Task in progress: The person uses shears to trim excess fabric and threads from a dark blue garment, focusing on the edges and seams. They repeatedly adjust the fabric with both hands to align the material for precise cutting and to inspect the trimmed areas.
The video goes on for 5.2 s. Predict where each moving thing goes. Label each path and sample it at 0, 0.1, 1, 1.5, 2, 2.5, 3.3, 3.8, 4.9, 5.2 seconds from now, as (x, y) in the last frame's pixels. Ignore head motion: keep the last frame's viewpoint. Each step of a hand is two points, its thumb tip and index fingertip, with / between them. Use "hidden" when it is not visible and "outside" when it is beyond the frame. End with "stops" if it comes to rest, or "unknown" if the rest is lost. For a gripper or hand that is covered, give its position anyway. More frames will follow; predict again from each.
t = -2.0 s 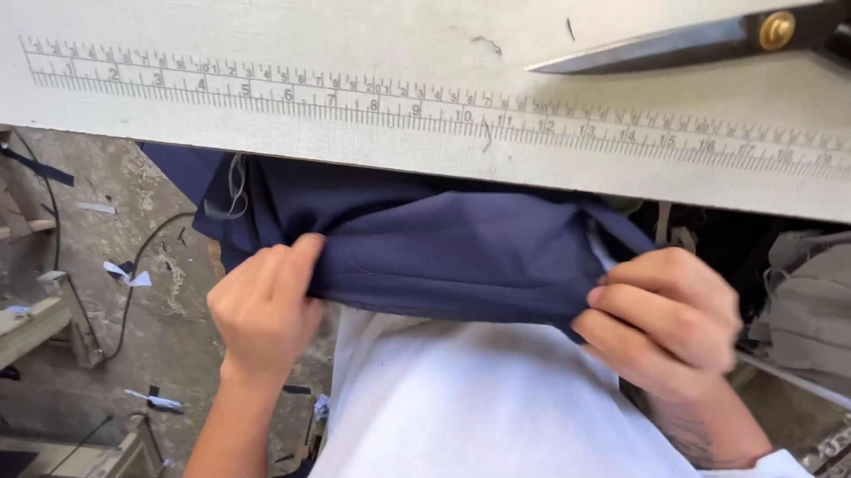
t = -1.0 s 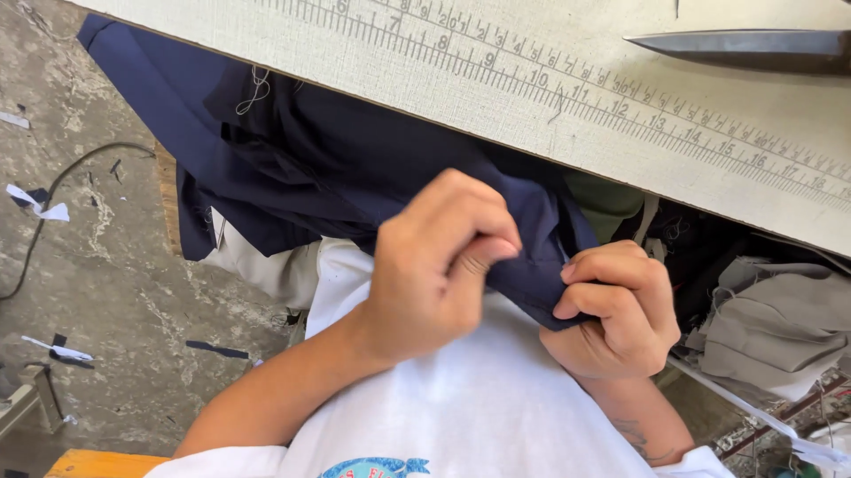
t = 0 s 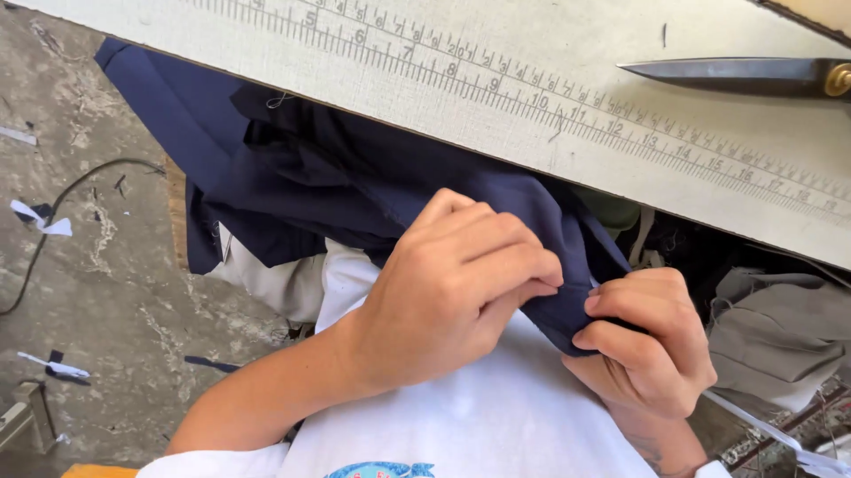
dark blue garment: (359, 179) (359, 177) (336, 178) (322, 180) (302, 173) (326, 170) (385, 203) (361, 186) stops
left hand: (555, 267)/(546, 286) (531, 245)/(529, 271) (541, 315)/(482, 297) (464, 281)/(418, 303) (501, 260)/(464, 217) (495, 251)/(488, 243) (337, 189)/(345, 150) (446, 268)/(428, 290) (495, 284)/(505, 278) (495, 261)/(506, 258)
right hand: (574, 308)/(586, 330) (586, 309)/(588, 330) (509, 281)/(586, 300) (558, 255)/(567, 264) (557, 298)/(586, 287) (577, 254)/(536, 254) (586, 312)/(614, 339) (537, 274)/(557, 273) (528, 299)/(564, 310) (553, 276)/(559, 317)

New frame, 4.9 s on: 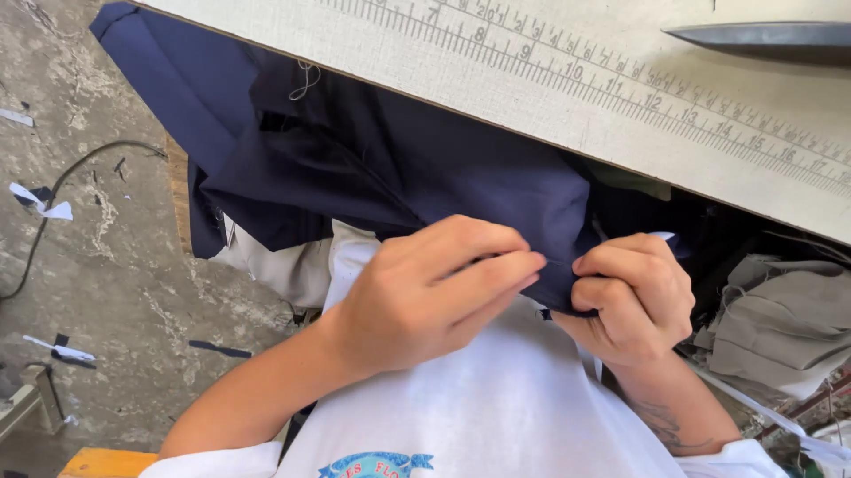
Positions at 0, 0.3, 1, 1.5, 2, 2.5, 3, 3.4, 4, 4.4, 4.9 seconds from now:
dark blue garment: (372, 166) (376, 161) (362, 157) (368, 168) (435, 210) (420, 188) (400, 190) (341, 153) (366, 141) (349, 163) (374, 174)
left hand: (519, 267)/(530, 261) (521, 243)/(531, 239) (495, 292)/(458, 286) (444, 257)/(417, 281) (430, 181)/(416, 175) (401, 200)/(393, 218) (362, 245)/(369, 225) (295, 294)/(370, 224) (334, 297)/(383, 228) (490, 258)/(502, 251) (540, 231)/(527, 247)
right hand: (547, 283)/(584, 295) (574, 260)/(580, 302) (549, 243)/(567, 254) (574, 220)/(595, 237) (581, 282)/(588, 286) (569, 269)/(576, 270) (637, 227)/(636, 253) (608, 236)/(639, 229) (633, 203)/(637, 205) (593, 228)/(575, 242) (613, 234)/(599, 250)

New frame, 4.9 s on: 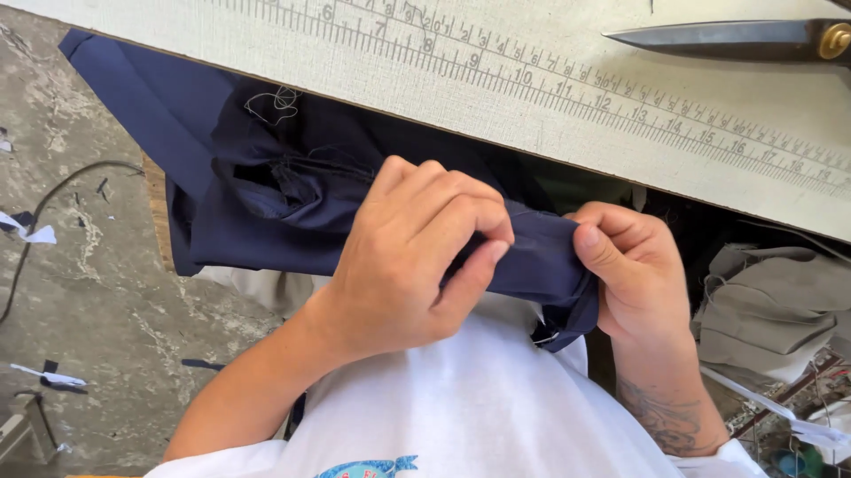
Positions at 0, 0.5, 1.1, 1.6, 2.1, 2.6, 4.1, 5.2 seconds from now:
dark blue garment: (339, 179) (357, 159) (343, 190) (335, 188) (340, 161) (335, 169) (333, 188) (307, 178)
left hand: (500, 228)/(490, 244) (415, 245)/(423, 265) (499, 295)/(473, 306) (487, 286)/(444, 300) (438, 264)/(432, 230) (460, 266)/(460, 266) (446, 273)/(398, 306) (460, 221)/(453, 262)
right hand: (582, 228)/(571, 245) (567, 270)/(582, 261) (518, 351)/(515, 263) (482, 274)/(496, 276) (499, 274)/(503, 280) (542, 280)/(539, 305) (514, 244)/(518, 253) (524, 233)/(499, 223)

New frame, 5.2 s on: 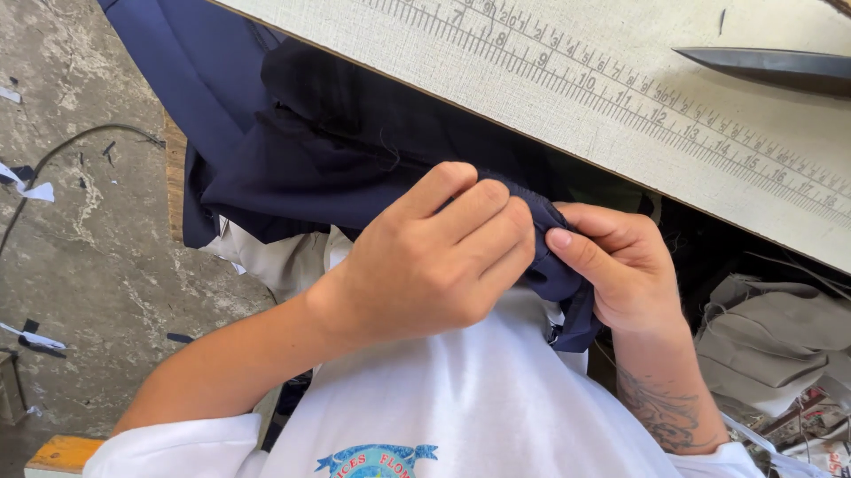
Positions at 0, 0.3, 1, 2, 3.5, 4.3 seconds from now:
dark blue garment: (352, 153) (314, 143) (331, 152) (308, 145) (354, 153) (429, 201)
left hand: (514, 209)/(496, 250) (469, 177)/(466, 201) (499, 191)/(482, 210) (470, 174)/(466, 198) (464, 230)/(461, 251) (549, 333)/(549, 331)
right hand: (555, 234)/(529, 221) (565, 235)/(543, 225) (572, 223)/(556, 232) (580, 215)/(567, 224) (566, 203)/(555, 211) (623, 345)/(639, 318)

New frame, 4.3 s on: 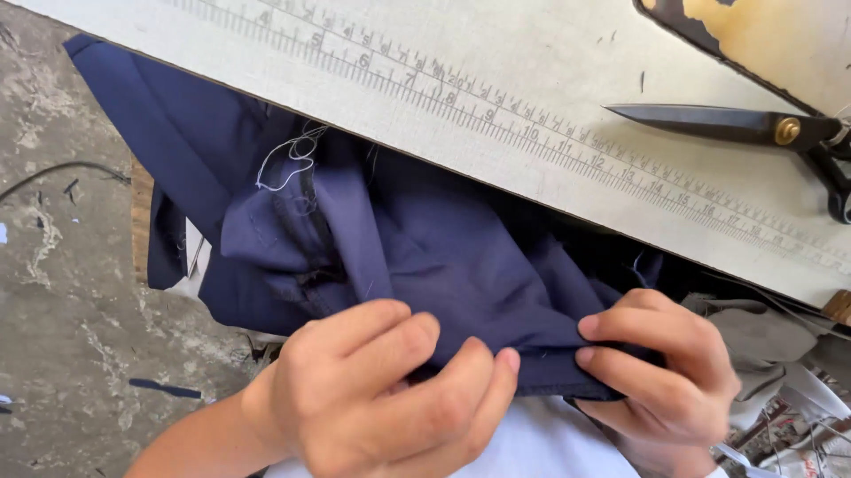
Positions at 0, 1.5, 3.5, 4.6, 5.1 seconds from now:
dark blue garment: (386, 246) (324, 193) (262, 203) (278, 213) (280, 213)
black tailor's shears: (758, 127) (758, 127) (742, 358) (531, 376) (532, 373)
left hand: (497, 375)/(500, 371) (484, 348)/(442, 316) (428, 322)/(404, 347) (438, 317)/(453, 346) (453, 309)/(448, 342)
right hand: (576, 377)/(590, 348) (458, 304)/(498, 310) (710, 341)/(647, 320) (530, 374)/(503, 328) (529, 368)/(508, 322)

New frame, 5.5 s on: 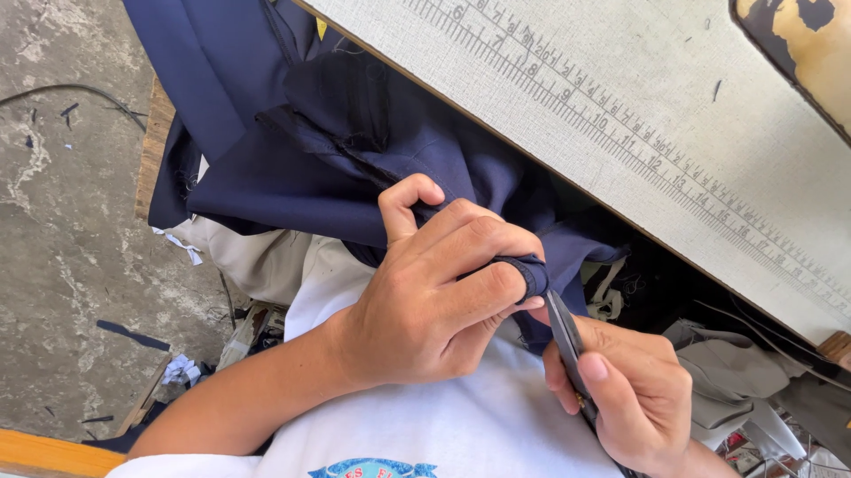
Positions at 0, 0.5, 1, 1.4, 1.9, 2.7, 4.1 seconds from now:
dark blue garment: (372, 153) (380, 154) (371, 140) (343, 135) (331, 134) (448, 156) (406, 170)
black tailor's shears: (576, 361) (604, 345) (670, 300) (620, 266) (621, 264) (643, 268) (602, 349)
left hand: (526, 273)/(509, 312) (529, 284)/(496, 311) (492, 275)/(468, 290) (480, 241)/(513, 237) (529, 244)/(528, 256) (482, 176)/(482, 214) (533, 306)/(540, 308)
right hand: (587, 360)/(537, 326) (610, 347)/(570, 319) (566, 265)/(557, 270) (556, 255)/(542, 264) (552, 258)/(540, 272) (562, 256)/(573, 295) (564, 289)/(569, 302)

